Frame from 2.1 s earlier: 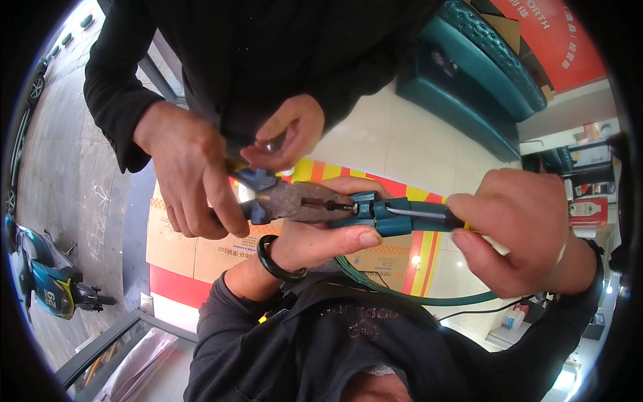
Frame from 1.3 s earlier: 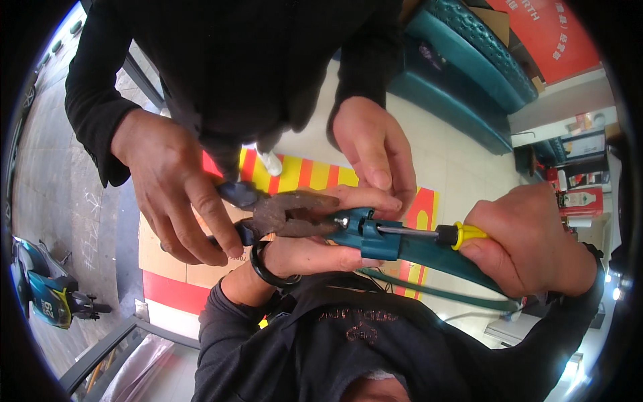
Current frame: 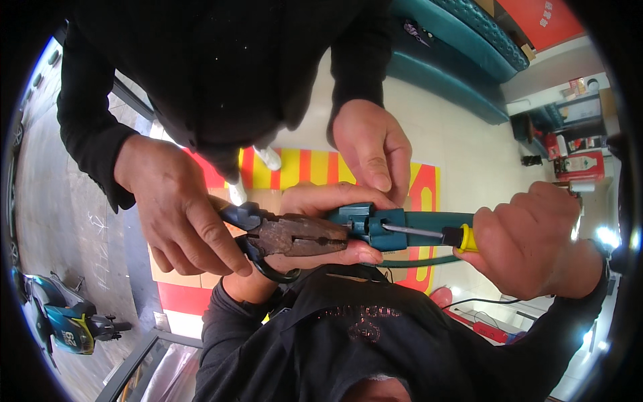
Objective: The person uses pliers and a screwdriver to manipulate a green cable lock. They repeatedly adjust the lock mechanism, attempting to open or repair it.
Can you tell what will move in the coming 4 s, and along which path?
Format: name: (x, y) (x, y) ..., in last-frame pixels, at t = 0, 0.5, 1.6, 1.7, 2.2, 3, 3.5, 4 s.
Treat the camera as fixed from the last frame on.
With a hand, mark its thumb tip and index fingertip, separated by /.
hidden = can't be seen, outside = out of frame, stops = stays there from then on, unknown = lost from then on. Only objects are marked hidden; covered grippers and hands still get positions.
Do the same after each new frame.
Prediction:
yellow-handled screwdriver: (462, 237) (454, 228) (461, 194) (464, 177) (430, 149) (409, 185) (416, 188) (411, 189)
green plastic ring with teal lock clasp: (374, 225) (368, 226) (381, 194) (385, 175) (347, 154) (323, 187) (325, 189) (325, 180)
left hand: (373, 266)/(380, 206) (368, 267)/(378, 207) (392, 241)/(392, 177) (399, 215)/(393, 159) (357, 185)/(358, 141) (323, 228)/(337, 174) (326, 230)/(340, 174) (327, 221)/(340, 168)
right hand: (462, 257)/(487, 226) (453, 250)/(481, 229) (458, 220)/(484, 197) (457, 201)/(482, 182) (428, 174)/(457, 154) (404, 213)/(435, 189) (416, 214)/(453, 190) (437, 171)/(439, 156)

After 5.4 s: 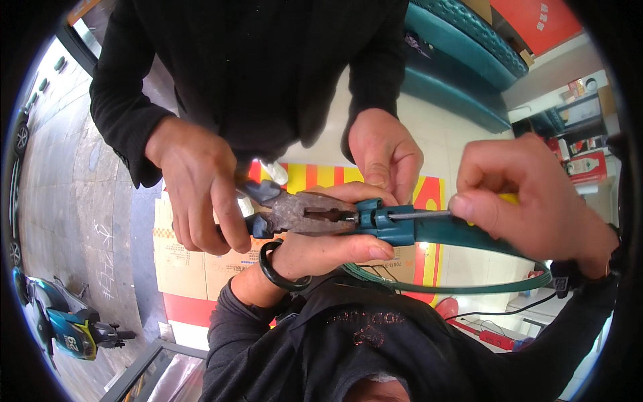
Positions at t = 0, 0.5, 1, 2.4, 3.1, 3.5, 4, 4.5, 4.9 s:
yellow-handled screwdriver: (447, 213) (470, 223) (469, 229) (482, 225) (473, 221) (473, 196) (455, 212) (478, 176) (480, 198)
green plastic ring with teal lock clasp: (382, 221) (380, 222) (384, 227) (397, 225) (393, 220) (391, 207) (386, 202) (397, 200) (393, 200)
left hand: (386, 258)/(393, 203) (385, 259)/(387, 204) (395, 262)/(392, 209) (406, 262)/(400, 212) (401, 254)/(400, 210) (401, 237)/(398, 197) (396, 231)/(402, 181) (402, 233)/(406, 181) (403, 232)/(408, 178)
right hand: (462, 217)/(479, 211) (472, 234)/(483, 218) (467, 241)/(493, 229) (478, 234)/(508, 217) (464, 242)/(495, 224) (479, 219)/(486, 189) (470, 232)/(471, 226) (483, 193)/(501, 179) (487, 209)/(503, 197)

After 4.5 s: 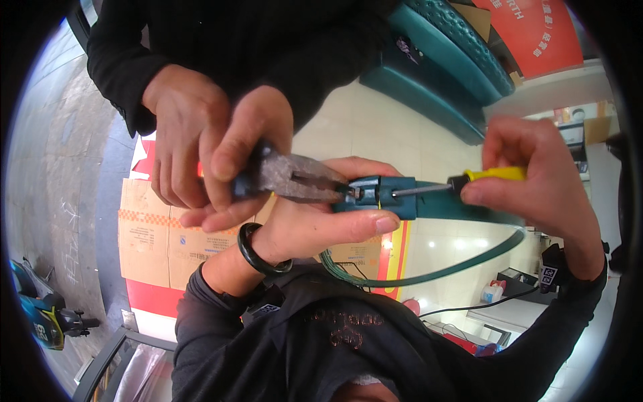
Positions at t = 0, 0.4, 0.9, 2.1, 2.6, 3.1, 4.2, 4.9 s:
yellow-handled screwdriver: (466, 181) (465, 203) (458, 219) (455, 231) (452, 252) (463, 220) (464, 203) (460, 209)
green plastic ring with teal lock clasp: (383, 196) (379, 196) (377, 206) (379, 216) (377, 225) (394, 198) (384, 187) (383, 191)
left hand: (388, 231)/(392, 178) (388, 230)/(394, 175) (383, 237)/(393, 194) (389, 245)/(391, 202) (390, 255)/(394, 213) (410, 226)/(405, 191) (402, 213)/(409, 180) (394, 214)/(406, 182)
right hand: (470, 198)/(489, 187) (472, 215)/(488, 205) (454, 231)/(478, 221) (455, 247)/(467, 242) (444, 256)/(468, 245) (460, 221)/(484, 209) (466, 225)/(487, 197) (450, 247)/(484, 202)

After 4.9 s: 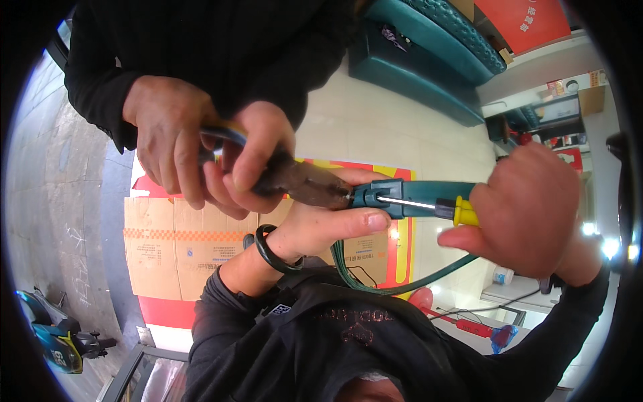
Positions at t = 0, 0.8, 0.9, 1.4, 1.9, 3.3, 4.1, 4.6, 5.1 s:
yellow-handled screwdriver: (456, 210) (471, 230) (469, 221) (486, 207) (479, 208) (479, 182) (493, 186) (488, 198) (501, 184)
green plastic ring with teal lock clasp: (374, 197) (391, 205) (392, 199) (409, 205) (389, 199) (393, 185) (397, 189) (393, 186) (413, 188)
left hand: (385, 222)/(398, 184) (409, 234)/(415, 188) (409, 225)/(416, 183) (423, 237)/(428, 190) (409, 228)/(418, 178) (409, 228)/(414, 158) (421, 225)/(423, 167) (417, 215)/(420, 167) (433, 226)/(437, 168)
right hand: (449, 251)/(482, 202) (454, 230)/(495, 222) (456, 229)/(494, 215) (491, 211)/(512, 231) (464, 238)/(495, 206) (484, 176)/(514, 204) (496, 192)/(505, 188) (469, 201)/(511, 171) (502, 188)/(527, 207)

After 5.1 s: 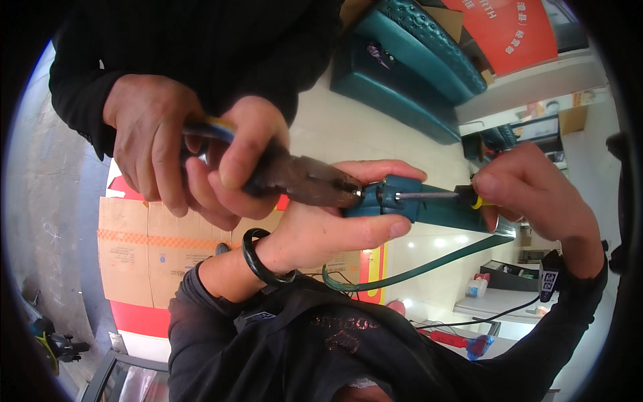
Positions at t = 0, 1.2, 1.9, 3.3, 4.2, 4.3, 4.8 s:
yellow-handled screwdriver: (470, 196) (460, 212) (466, 192) (462, 221) (464, 190) (454, 199) (447, 188)
green plastic ring with teal lock clasp: (385, 198) (362, 198) (369, 190) (368, 214) (365, 196) (357, 196) (345, 185)
left hand: (404, 233)/(409, 180) (381, 229)/(392, 187) (390, 223)/(401, 160) (384, 248)/(400, 197) (390, 231)/(402, 173) (378, 232)/(394, 172) (373, 231)/(378, 154)
right hand: (471, 199)/(496, 217) (441, 229)/(485, 207) (474, 214)/(476, 188) (437, 235)/(481, 203) (464, 215)/(492, 191) (446, 211)/(474, 181) (448, 245)/(456, 180)

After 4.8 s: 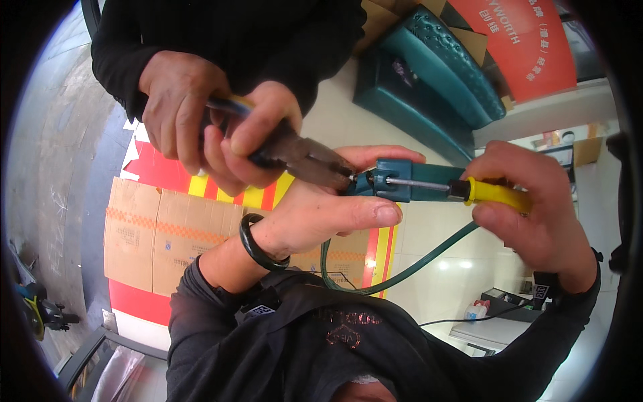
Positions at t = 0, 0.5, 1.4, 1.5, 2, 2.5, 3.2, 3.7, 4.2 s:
yellow-handled screwdriver: (468, 191) (473, 221) (485, 214) (481, 226) (487, 214) (481, 234) (476, 257) (435, 251) (415, 256)
green plastic ring with teal lock clasp: (378, 181) (380, 200) (395, 207) (394, 212) (399, 214) (395, 230) (401, 244) (369, 247) (362, 267)
left hand: (404, 220)/(407, 158) (401, 235)/(419, 183) (416, 249)/(436, 193) (408, 253)/(430, 198) (428, 269)/(420, 198) (381, 269)/(388, 212) (385, 273)/(386, 215) (362, 274)/(357, 239) (363, 301)/(348, 262)
right hand: (467, 242)/(477, 185) (467, 241)/(498, 213) (474, 221)/(513, 190) (452, 228)/(503, 180) (459, 244)/(493, 198) (466, 252)/(493, 232) (449, 287)/(488, 259) (411, 275)/(444, 256) (393, 274)/(421, 260)

